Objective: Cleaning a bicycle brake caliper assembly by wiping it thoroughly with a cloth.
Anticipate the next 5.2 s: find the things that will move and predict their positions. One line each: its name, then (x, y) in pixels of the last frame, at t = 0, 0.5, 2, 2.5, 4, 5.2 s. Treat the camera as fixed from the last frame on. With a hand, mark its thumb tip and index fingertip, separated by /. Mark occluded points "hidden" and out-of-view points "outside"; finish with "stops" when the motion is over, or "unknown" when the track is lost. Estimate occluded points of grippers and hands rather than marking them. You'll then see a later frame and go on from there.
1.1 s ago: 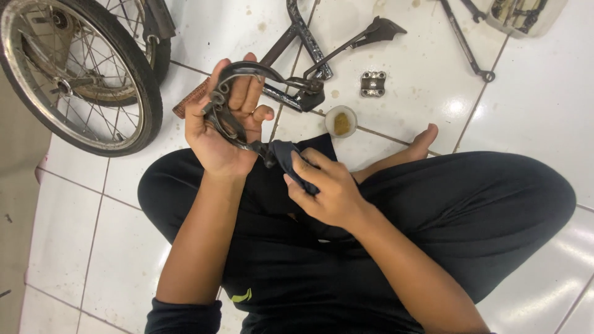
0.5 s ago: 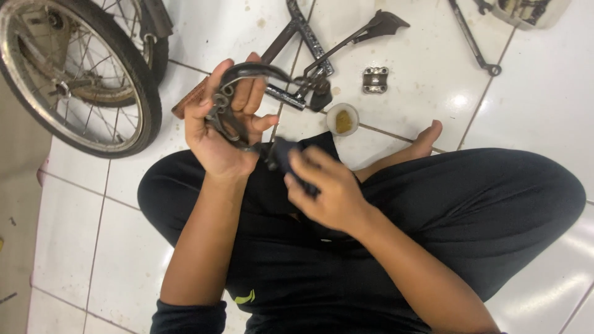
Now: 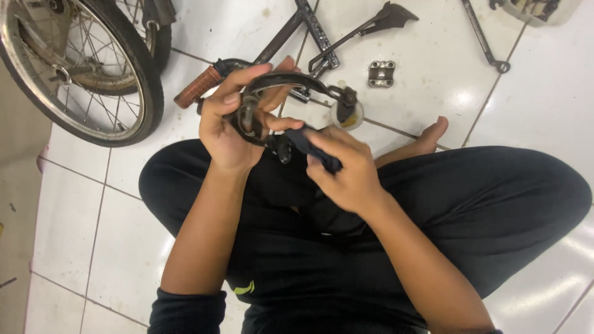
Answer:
dark metal brake caliper: (265, 100) (277, 104) (250, 89) (277, 104) (315, 126) (304, 121)
dark navy cloth: (312, 148) (298, 156) (327, 147) (341, 125) (352, 166) (355, 123)
left hand: (232, 101)/(265, 66) (256, 106)/(294, 76) (231, 88)/(260, 52) (254, 82)/(298, 72) (289, 107)/(319, 105) (290, 110)/(317, 107)
right hand: (308, 168)/(300, 143) (309, 170)/(295, 151) (334, 142)/(336, 109) (334, 140)/(350, 105) (352, 123)/(333, 149) (355, 117)/(353, 96)

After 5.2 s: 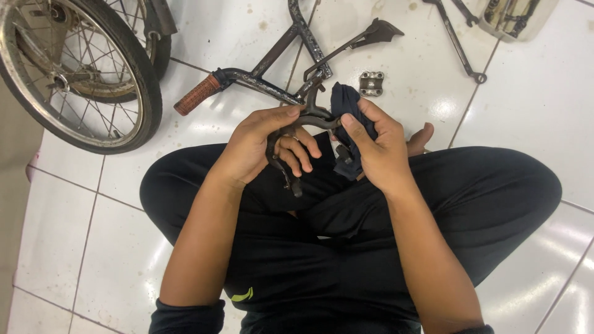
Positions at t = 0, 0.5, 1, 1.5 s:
dark metal brake caliper: (303, 122) (283, 107) (281, 98) (283, 98)
dark navy cloth: (350, 125) (372, 136) (371, 108) (367, 107)
left hand: (291, 110)/(314, 109) (268, 99)/(287, 91) (269, 90)/(283, 83) (272, 91)/(285, 82)
right hand: (350, 119)/(347, 100) (369, 128)/(372, 119) (361, 128)/(370, 111) (344, 122)/(342, 122)

